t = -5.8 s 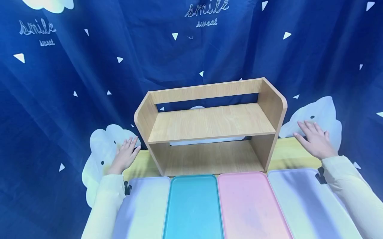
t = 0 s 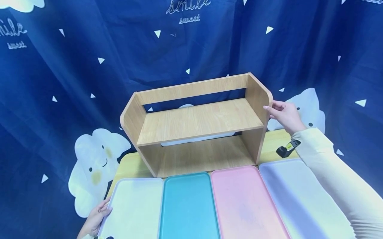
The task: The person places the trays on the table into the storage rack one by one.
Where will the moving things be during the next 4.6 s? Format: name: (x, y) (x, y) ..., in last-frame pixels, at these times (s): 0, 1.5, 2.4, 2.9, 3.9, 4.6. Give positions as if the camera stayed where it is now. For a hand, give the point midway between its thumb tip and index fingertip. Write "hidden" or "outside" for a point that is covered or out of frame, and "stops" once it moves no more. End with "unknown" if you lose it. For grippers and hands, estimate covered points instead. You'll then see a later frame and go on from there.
lavender plastic tray: (132, 214) (133, 204) (164, 196) (181, 188) (206, 155) (212, 130)
left hand: (111, 203) (108, 190) (139, 176) (153, 167) (170, 141) (177, 121)

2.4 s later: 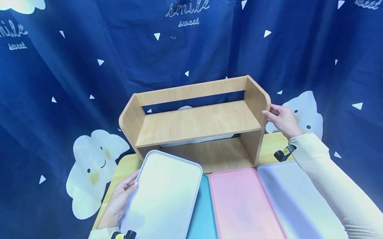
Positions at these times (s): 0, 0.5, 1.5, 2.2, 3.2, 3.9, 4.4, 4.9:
lavender plastic tray: (162, 198) (179, 190) (204, 156) (211, 131) (221, 125) (225, 121) (229, 122) (229, 122)
left hand: (137, 177) (151, 169) (169, 142) (175, 122) (189, 115) (198, 111) (202, 111) (201, 114)

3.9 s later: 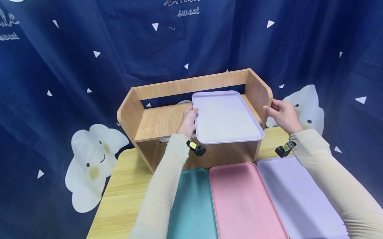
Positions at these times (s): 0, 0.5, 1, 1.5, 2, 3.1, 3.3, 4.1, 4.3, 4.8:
left hand: (198, 105) (202, 106) (201, 108) (190, 110) (181, 123) (161, 168) (159, 175) (157, 191) (158, 193) (159, 200)

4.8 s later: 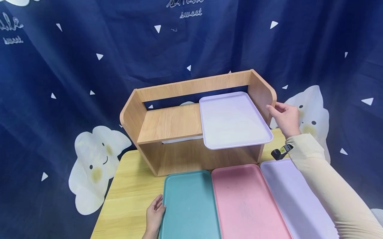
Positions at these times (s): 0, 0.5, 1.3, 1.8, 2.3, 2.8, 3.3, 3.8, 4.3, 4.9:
teal plastic tray: (190, 208) (190, 208) (189, 209) (188, 209) (188, 209) (185, 205) (182, 202) (176, 195) (170, 191) (166, 181)
left hand: (161, 201) (161, 203) (159, 200) (161, 204) (161, 202) (158, 198) (154, 194) (149, 187) (139, 185) (131, 180)

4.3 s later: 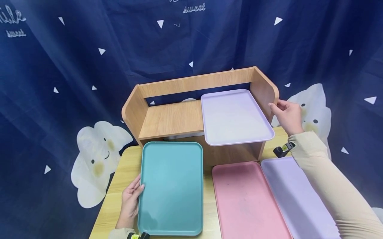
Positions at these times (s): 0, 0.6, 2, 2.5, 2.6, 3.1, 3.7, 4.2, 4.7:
teal plastic tray: (171, 187) (167, 176) (170, 132) (171, 126) (172, 126) (172, 125) (174, 125) stops
left hand: (141, 180) (132, 175) (137, 121) (141, 116) (141, 115) (142, 116) (144, 119) (147, 117) (147, 114)

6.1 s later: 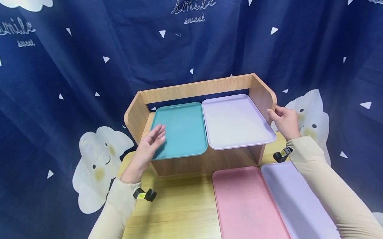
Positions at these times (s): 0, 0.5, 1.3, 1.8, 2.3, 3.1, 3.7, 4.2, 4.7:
left hand: (162, 131) (181, 147) (205, 180) (211, 188) (216, 200) (216, 208) (219, 212) (221, 214) (215, 211)

